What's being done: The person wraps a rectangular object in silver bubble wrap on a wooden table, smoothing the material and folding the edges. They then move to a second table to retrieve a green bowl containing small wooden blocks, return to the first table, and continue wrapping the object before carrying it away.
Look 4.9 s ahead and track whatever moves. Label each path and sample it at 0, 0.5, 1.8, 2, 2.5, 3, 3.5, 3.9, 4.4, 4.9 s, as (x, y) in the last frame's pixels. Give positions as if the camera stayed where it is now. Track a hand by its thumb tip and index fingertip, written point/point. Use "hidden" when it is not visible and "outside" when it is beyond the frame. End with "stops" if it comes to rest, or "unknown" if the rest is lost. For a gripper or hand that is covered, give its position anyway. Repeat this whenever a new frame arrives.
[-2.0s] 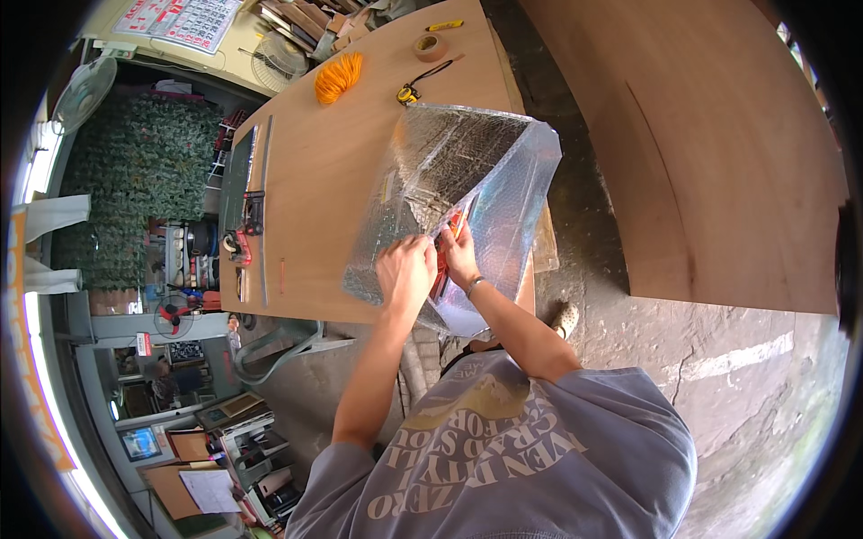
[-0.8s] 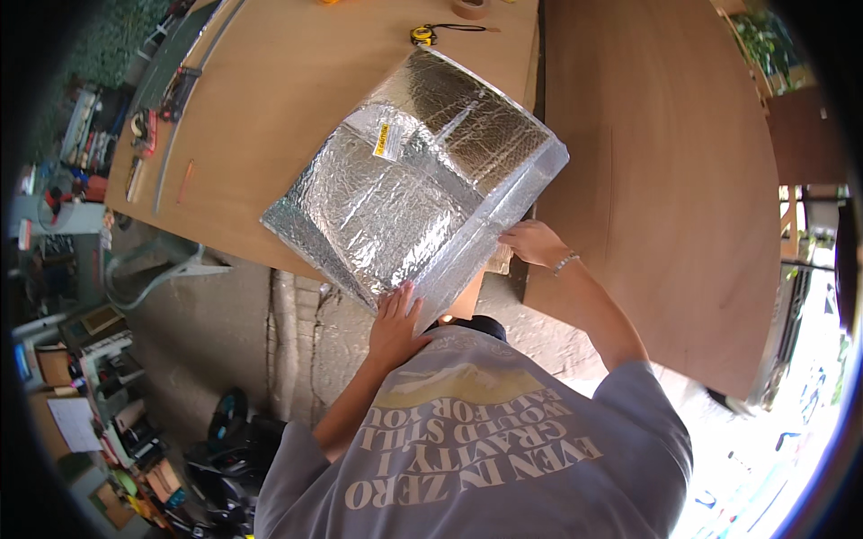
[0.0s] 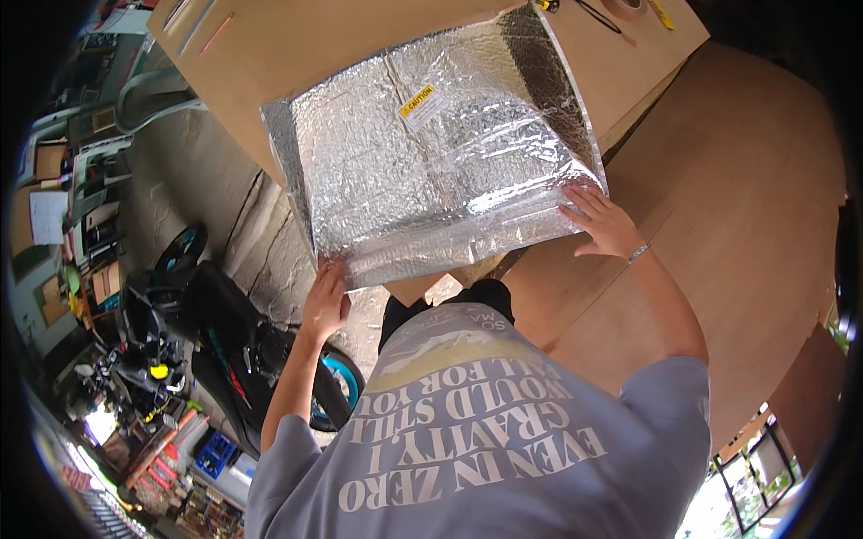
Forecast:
silver bubble-wrap package with yellow caution label: (434, 155) (433, 133) (428, 137) (431, 135) (436, 131) (435, 133) (432, 131) (433, 129) (447, 125) (429, 140)
left hand: (342, 296)/(342, 283) (320, 266)/(318, 264) (503, 214)/(487, 177) (394, 242)/(369, 216) (322, 250)/(325, 247) (315, 250)/(326, 251) (313, 240)/(328, 245) (272, 274)/(298, 269) (214, 207)/(233, 208) (320, 62)/(324, 64)
right hand: (579, 233)/(565, 208) (592, 172)/(593, 172) (584, 149)/(594, 161) (585, 151)/(596, 163) (505, 206)/(497, 208) (582, 159)/(582, 160) (599, 156)/(590, 163) (593, 189)/(565, 176) (491, 195)/(478, 203) (471, 192)/(465, 191)

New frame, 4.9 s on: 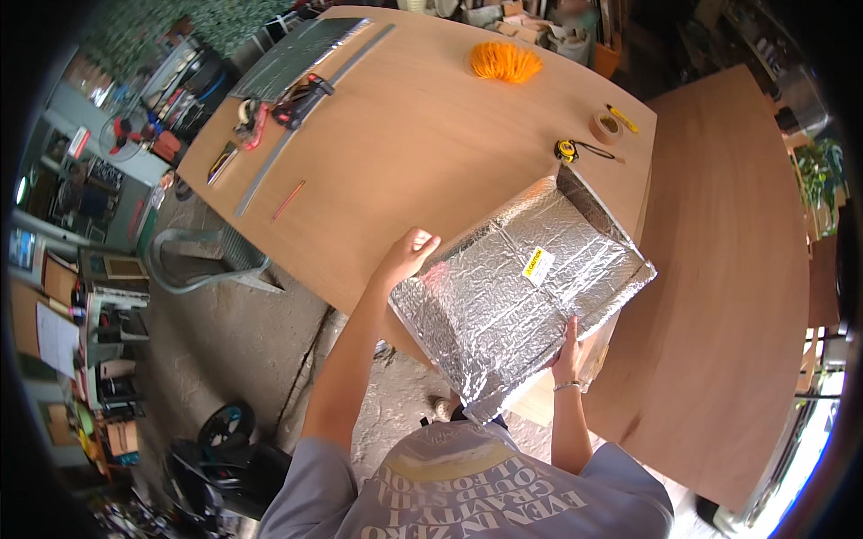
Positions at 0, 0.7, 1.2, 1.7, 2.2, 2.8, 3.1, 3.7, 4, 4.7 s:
silver bubble-wrap package with yellow caution label: (522, 290) (522, 283) (523, 277) (493, 271) (343, 269) (374, 226) (388, 227) (375, 218) stops
left hand: (438, 238)/(430, 240) (495, 239)/(465, 250) (487, 226)/(476, 233) (445, 269)/(424, 272) (284, 283)/(287, 294) (315, 193)/(323, 190) (333, 195)/(329, 200) (259, 243)/(268, 242) (203, 317)/(212, 317) (135, 377)/(144, 376)
right hand: (574, 316)/(561, 320) (575, 322)/(564, 317) (582, 326)/(571, 323) (574, 301)/(555, 295) (431, 254)/(421, 253) (458, 246)/(446, 241) (470, 237)/(458, 236) (459, 219)/(475, 217) (277, 159)/(287, 147) unknown

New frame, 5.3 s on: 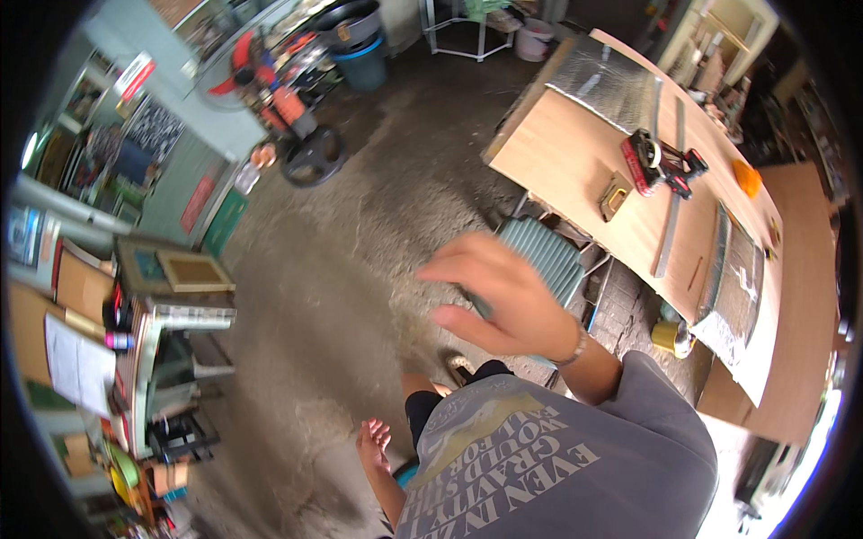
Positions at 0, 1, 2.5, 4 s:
left hand: (363, 422)/(375, 420) (406, 100)/(410, 105) (556, 57)/(551, 60) (639, 94)/(648, 98)
right hand: (438, 327)/(429, 273) (473, 245)/(481, 250) (638, 129)/(641, 135) (545, 47)/(537, 46)

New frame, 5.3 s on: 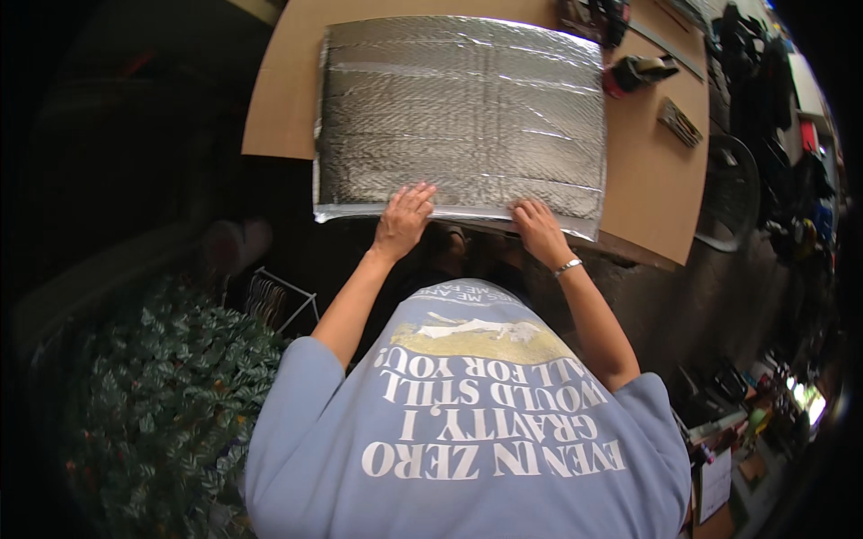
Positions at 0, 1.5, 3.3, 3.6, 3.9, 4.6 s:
plain silver bubble-wrap pouch: (461, 119) (472, 119) (479, 121) (478, 122) (472, 118) (465, 120)
left hand: (429, 216)/(431, 208) (449, 201)/(469, 181) (539, 201)/(557, 189) (543, 203)/(563, 191) (447, 189)/(461, 165) (410, 195)/(433, 171)
right hand: (517, 222)/(515, 210) (511, 237)/(514, 220) (561, 203)/(560, 189) (568, 202)/(563, 185) (528, 209)/(521, 204) (475, 209)/(474, 196)

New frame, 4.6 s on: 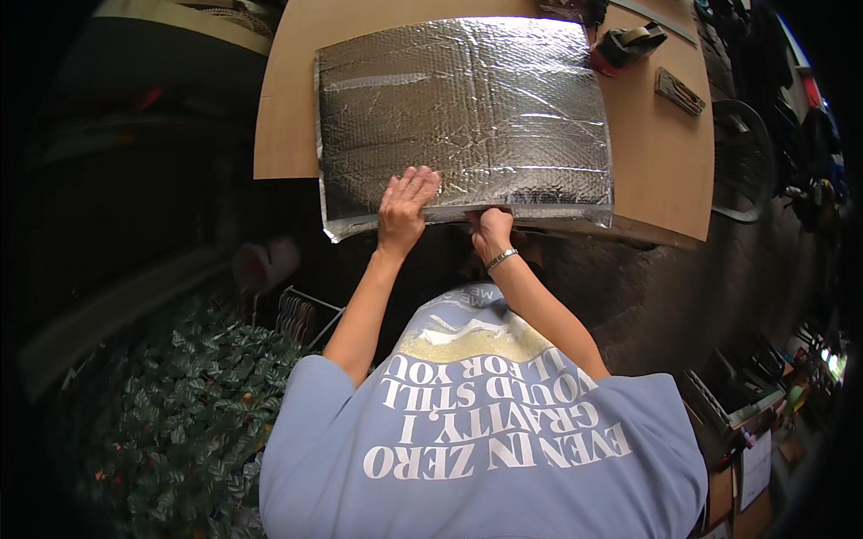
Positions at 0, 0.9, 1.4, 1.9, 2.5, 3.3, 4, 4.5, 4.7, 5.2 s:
left hand: (417, 201)/(435, 175) (362, 217)/(362, 217) (356, 226)/(350, 230) (360, 221)/(358, 219) (465, 226)/(467, 211) (474, 202)/(464, 195) (468, 199)/(447, 193) (439, 202)/(419, 199) (466, 194)/(445, 186) (529, 209)/(528, 196)
right hand: (485, 208)/(484, 196) (588, 201)/(583, 196) (580, 220)/(589, 212) (602, 210)/(602, 208) (600, 207)/(598, 204) (581, 199)/(586, 195) (482, 198)/(493, 192) (478, 196)/(496, 188) (475, 196)/(494, 187) (573, 207)/(577, 200)

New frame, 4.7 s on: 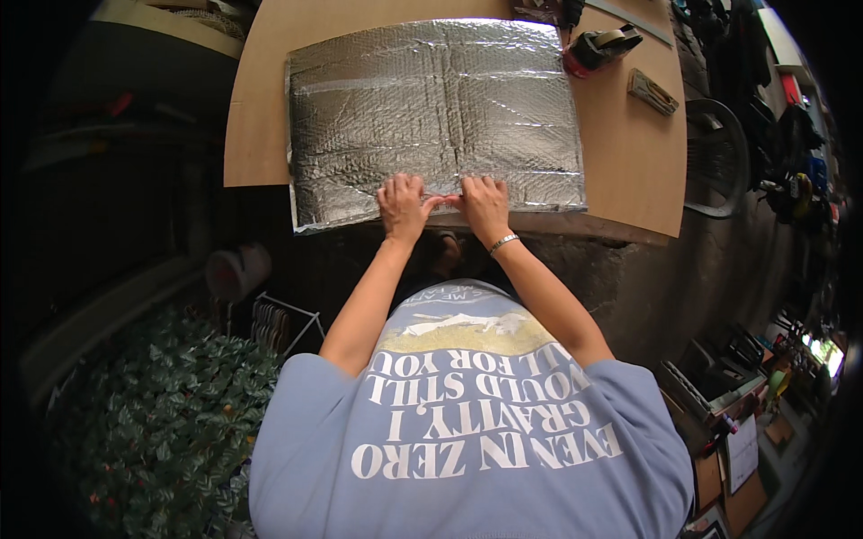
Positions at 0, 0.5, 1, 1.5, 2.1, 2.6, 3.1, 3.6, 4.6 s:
plain silver bubble-wrap pouch: (437, 121) (437, 121) (443, 119) (449, 113) (442, 115) (425, 120) (412, 117) (416, 118) (427, 118)
left hand: (437, 199)/(417, 193) (501, 213)/(499, 200) (506, 204)/(496, 189) (560, 201)/(543, 179) (415, 203)/(397, 202) (355, 234)/(348, 220) (328, 224)/(318, 226) (317, 217)/(307, 224) (302, 218)/(312, 232)
right hand: (447, 201)/(465, 192) (544, 210)/(548, 203) (561, 195)/(578, 197) (564, 195)/(578, 197) (563, 197)/(576, 197) (410, 221)/(411, 202) (381, 223)/(390, 213) (378, 213)/(388, 204) (482, 200)/(502, 192)

